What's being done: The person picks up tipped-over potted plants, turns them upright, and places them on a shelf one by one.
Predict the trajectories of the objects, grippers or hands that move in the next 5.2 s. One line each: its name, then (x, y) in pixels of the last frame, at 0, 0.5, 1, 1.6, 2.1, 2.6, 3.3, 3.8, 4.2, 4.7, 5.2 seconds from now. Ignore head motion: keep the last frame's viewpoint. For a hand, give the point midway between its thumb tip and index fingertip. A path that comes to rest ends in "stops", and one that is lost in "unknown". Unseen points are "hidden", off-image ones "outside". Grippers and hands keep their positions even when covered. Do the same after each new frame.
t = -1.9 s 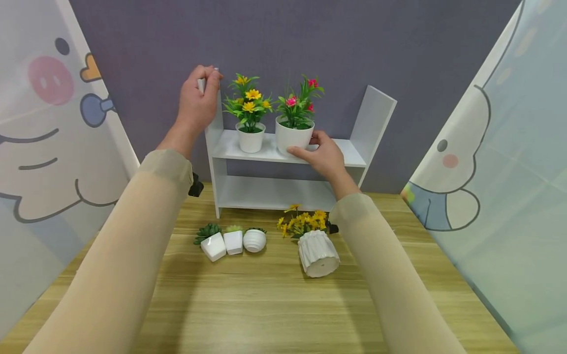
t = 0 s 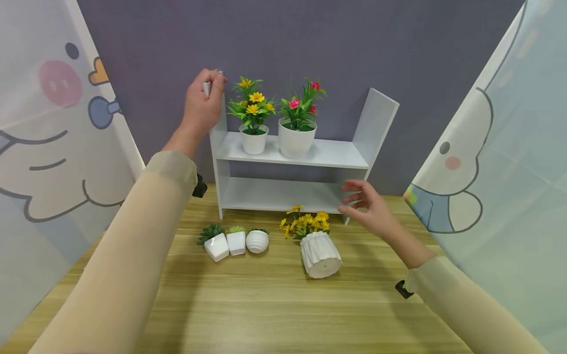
sunflowers in ribbed white pot: (317, 247) (317, 247) (317, 247) (317, 247) (318, 247) (318, 248) (321, 247) (324, 243) (324, 243) (323, 238) (323, 233)
right hand: (346, 196) (353, 231) (342, 251) (334, 250) (327, 250) (325, 253) (330, 260) (333, 258) (334, 259) (332, 254) (332, 250)

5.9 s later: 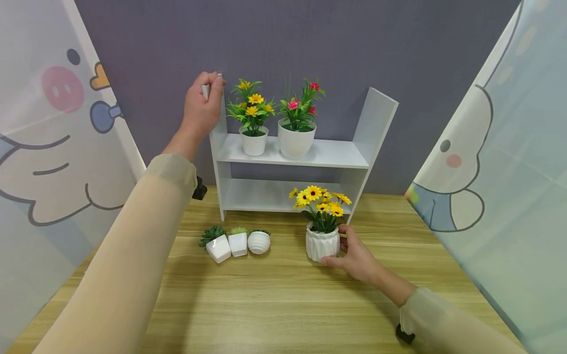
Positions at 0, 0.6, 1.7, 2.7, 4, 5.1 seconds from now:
sunflowers in ribbed white pot: (322, 230) (324, 230) (324, 232) (332, 213) (355, 156) (346, 137)
right hand: (331, 247) (330, 242) (324, 248) (333, 227) (357, 170) (348, 146)

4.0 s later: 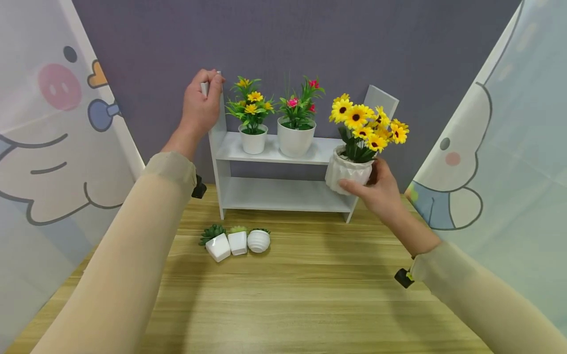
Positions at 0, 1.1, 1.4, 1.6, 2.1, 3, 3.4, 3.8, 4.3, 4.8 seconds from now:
sunflowers in ribbed white pot: (355, 154) (346, 136) (345, 133) stops
right hand: (357, 169) (348, 144) (348, 143) (348, 142) (345, 139) (347, 139) (350, 142) (349, 161) (336, 201) (318, 229)

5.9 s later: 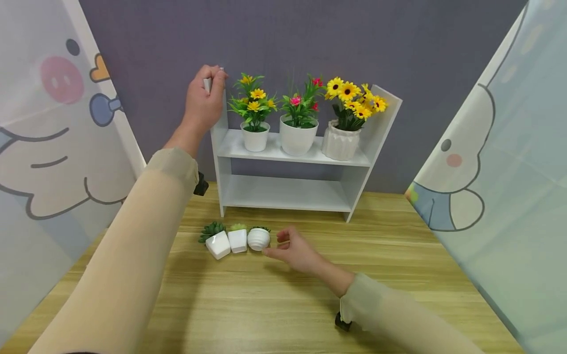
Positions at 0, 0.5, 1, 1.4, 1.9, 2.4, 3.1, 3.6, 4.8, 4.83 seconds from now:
green succulent in round white pot: (259, 238) (259, 238) (259, 239) (260, 238) (263, 240) (264, 240) (264, 240) (273, 231) (323, 199) (324, 199)
right hand: (269, 248) (257, 249) (257, 247) (260, 244) (263, 247) (264, 248) (262, 247) (272, 235) (326, 201) (327, 201)

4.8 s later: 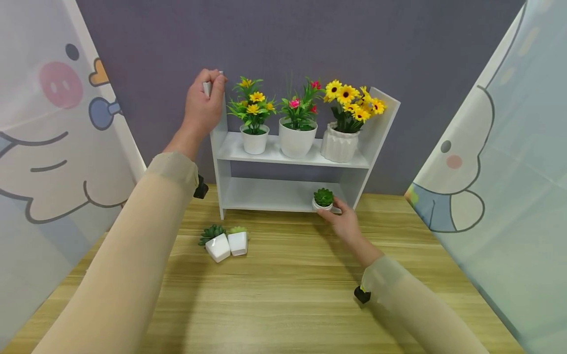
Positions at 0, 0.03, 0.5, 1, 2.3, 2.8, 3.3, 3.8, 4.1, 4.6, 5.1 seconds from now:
right hand: (326, 203) (327, 203) (336, 202) (336, 200) (346, 207) (339, 224) (317, 238) (299, 241) (287, 244) (268, 246) (247, 249)

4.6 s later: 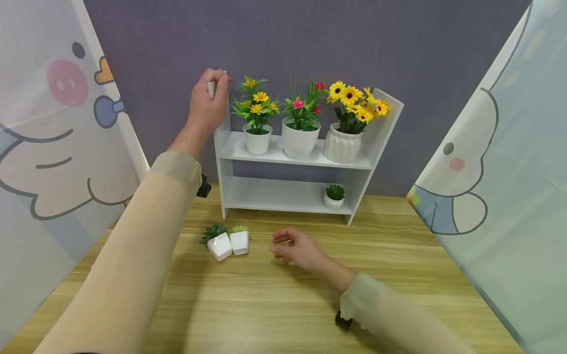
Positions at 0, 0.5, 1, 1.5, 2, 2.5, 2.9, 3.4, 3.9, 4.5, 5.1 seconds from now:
light green succulent in square white pot: (239, 240) (239, 240) (239, 240) (242, 238) (245, 236) (245, 236) (247, 236) (249, 236) (252, 238) stops
right hand: (270, 246) (249, 248) (241, 247) (245, 244) (249, 238) (241, 239) (243, 242) (248, 244) (254, 246) stops

